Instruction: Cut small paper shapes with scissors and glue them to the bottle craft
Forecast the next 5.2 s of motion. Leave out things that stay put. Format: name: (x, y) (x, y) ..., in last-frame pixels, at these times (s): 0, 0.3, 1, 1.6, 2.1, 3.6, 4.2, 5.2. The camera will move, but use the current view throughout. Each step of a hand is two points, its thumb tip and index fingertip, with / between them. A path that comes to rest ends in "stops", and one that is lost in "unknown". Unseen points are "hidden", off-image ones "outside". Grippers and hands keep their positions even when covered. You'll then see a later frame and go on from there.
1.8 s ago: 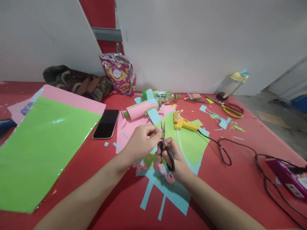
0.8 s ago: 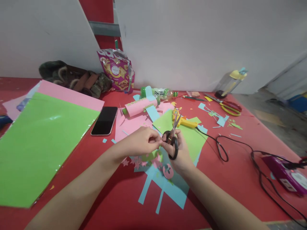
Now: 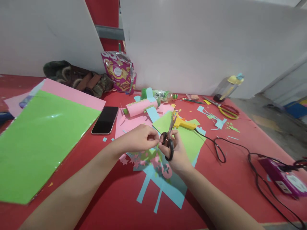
black-handled scissors: (168, 137) (173, 135) (175, 135) (161, 141) (160, 142) (161, 143) (159, 143) (156, 145)
small green paper piece: (159, 142) (161, 139) (162, 138) (155, 125) (156, 130) (157, 130) (155, 131) (152, 132)
left hand: (156, 142)/(155, 147) (160, 139)/(157, 144) (162, 137)/(158, 143) (154, 123)/(150, 130) (154, 129)/(152, 135) (156, 130)/(153, 135) (154, 130)/(149, 136) (150, 132)/(145, 139)
right hand: (158, 145)/(170, 138) (162, 141)/(173, 137) (164, 139)/(176, 135) (161, 148)/(163, 145) (161, 150)/(162, 145) (166, 151)/(162, 147) (162, 152)/(161, 148) (158, 153)/(159, 148)

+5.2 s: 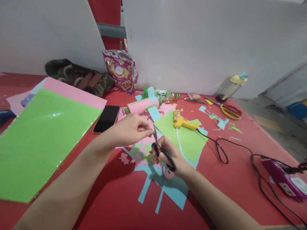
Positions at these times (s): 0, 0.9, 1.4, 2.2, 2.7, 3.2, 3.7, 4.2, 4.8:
black-handled scissors: (158, 145) (158, 146) (158, 146) (160, 143) (162, 142) stops
small green paper piece: (153, 132) (152, 133) (153, 133) (156, 133) (159, 132) (162, 131) stops
left hand: (152, 132)/(146, 139) (151, 133)/(146, 139) (151, 133)/(147, 138) (155, 133)/(150, 139) (158, 132)/(155, 137) (161, 131)/(157, 137) (161, 132)/(159, 139) (160, 132)/(159, 138) (160, 131)/(156, 137)
right hand: (160, 153)/(161, 149) (160, 155)/(161, 150) (160, 155)/(162, 150) (162, 153)/(163, 149) (166, 151)/(165, 148) (166, 148)/(166, 146) (167, 148)/(166, 146) (165, 149)/(166, 146) (163, 148)/(165, 146)

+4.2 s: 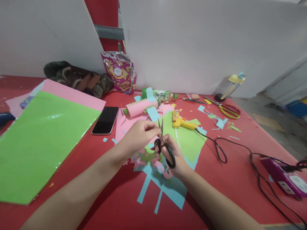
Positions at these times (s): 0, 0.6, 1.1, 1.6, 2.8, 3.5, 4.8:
black-handled scissors: (163, 141) (162, 141) (161, 141) (169, 135) (159, 144) (160, 141) (172, 135)
small green paper piece: (161, 132) (161, 132) (160, 132) (160, 134) (151, 147) hidden hidden
left hand: (158, 132)/(157, 138) (158, 131)/(154, 138) (159, 130)/(157, 138) (159, 131)/(157, 137) (149, 147)/(150, 153) (133, 155)/(132, 157) (140, 113)/(140, 102)
right hand: (162, 148)/(164, 146) (161, 147)/(164, 146) (158, 146)/(165, 145) (163, 138)/(170, 138) (157, 149)/(161, 142) (162, 146)/(162, 140) (177, 140)/(174, 137)

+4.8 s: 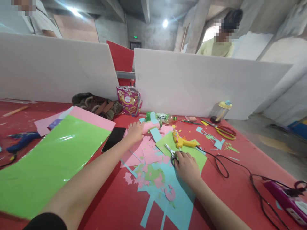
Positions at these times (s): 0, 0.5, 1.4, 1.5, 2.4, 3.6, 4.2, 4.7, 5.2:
pink bottle craft with blue wings: (148, 126) (152, 127) (161, 142) (161, 143) (150, 136) (145, 137) stops
yellow hot glue gun: (181, 141) (181, 141) (181, 141) (181, 141) (181, 141) (189, 127) (175, 126) (174, 127) (180, 125)
left hand: (144, 134)/(144, 124) (140, 131)/(145, 123) (149, 138)/(159, 137) (149, 139)/(159, 138) (139, 140)/(147, 131) (140, 148)/(137, 135) (140, 148)/(137, 136) (141, 149)/(140, 138) (141, 150)/(140, 138)
right hand: (177, 159)/(175, 156) (176, 153)/(179, 144) (181, 154)/(180, 141) (180, 154)/(178, 141) (168, 163)/(163, 158) (198, 136)/(195, 126) (171, 138)/(170, 138) (169, 141)/(172, 142) (174, 138)/(172, 134)

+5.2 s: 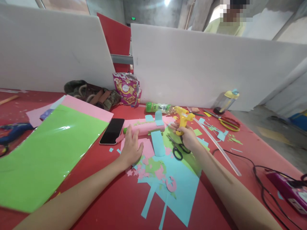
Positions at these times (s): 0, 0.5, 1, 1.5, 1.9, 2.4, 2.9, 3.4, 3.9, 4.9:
yellow hot glue gun: (184, 116) (188, 117) (172, 132) (171, 132) (171, 132) (170, 132) (169, 133) (170, 138) (187, 130) (179, 136)
left hand: (141, 141)/(140, 130) (145, 148)/(148, 141) (150, 154)/(152, 146) (152, 156)/(154, 145) (152, 156)/(154, 145) (152, 156)/(154, 144) (152, 156)/(154, 144) (152, 155)/(154, 144) (142, 149)/(144, 150) (135, 164)/(138, 167)
right hand: (177, 129)/(175, 125) (187, 133)/(186, 135) (176, 144)/(175, 143) (174, 143)/(174, 143) (174, 143)/(176, 144) (174, 143)/(175, 144) (174, 143)/(174, 144) (176, 144)/(175, 144) (189, 137)/(194, 132) (184, 140)/(185, 134)

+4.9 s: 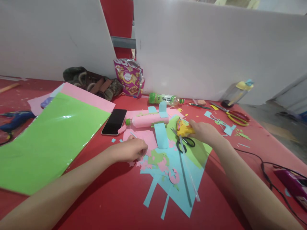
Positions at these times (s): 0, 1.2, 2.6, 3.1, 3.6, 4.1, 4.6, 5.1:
left hand: (137, 155)/(141, 158) (157, 144)/(151, 148) (154, 141)/(153, 146) (154, 134)/(157, 131) (153, 134)/(156, 130) (152, 133)/(156, 130) stops
right hand: (189, 134)/(190, 127) (158, 142)/(157, 146) (159, 141)/(158, 145) (160, 123)/(163, 128) (159, 124)/(162, 129) (159, 125)/(161, 130) (163, 123)/(162, 128) (162, 127)/(159, 129)

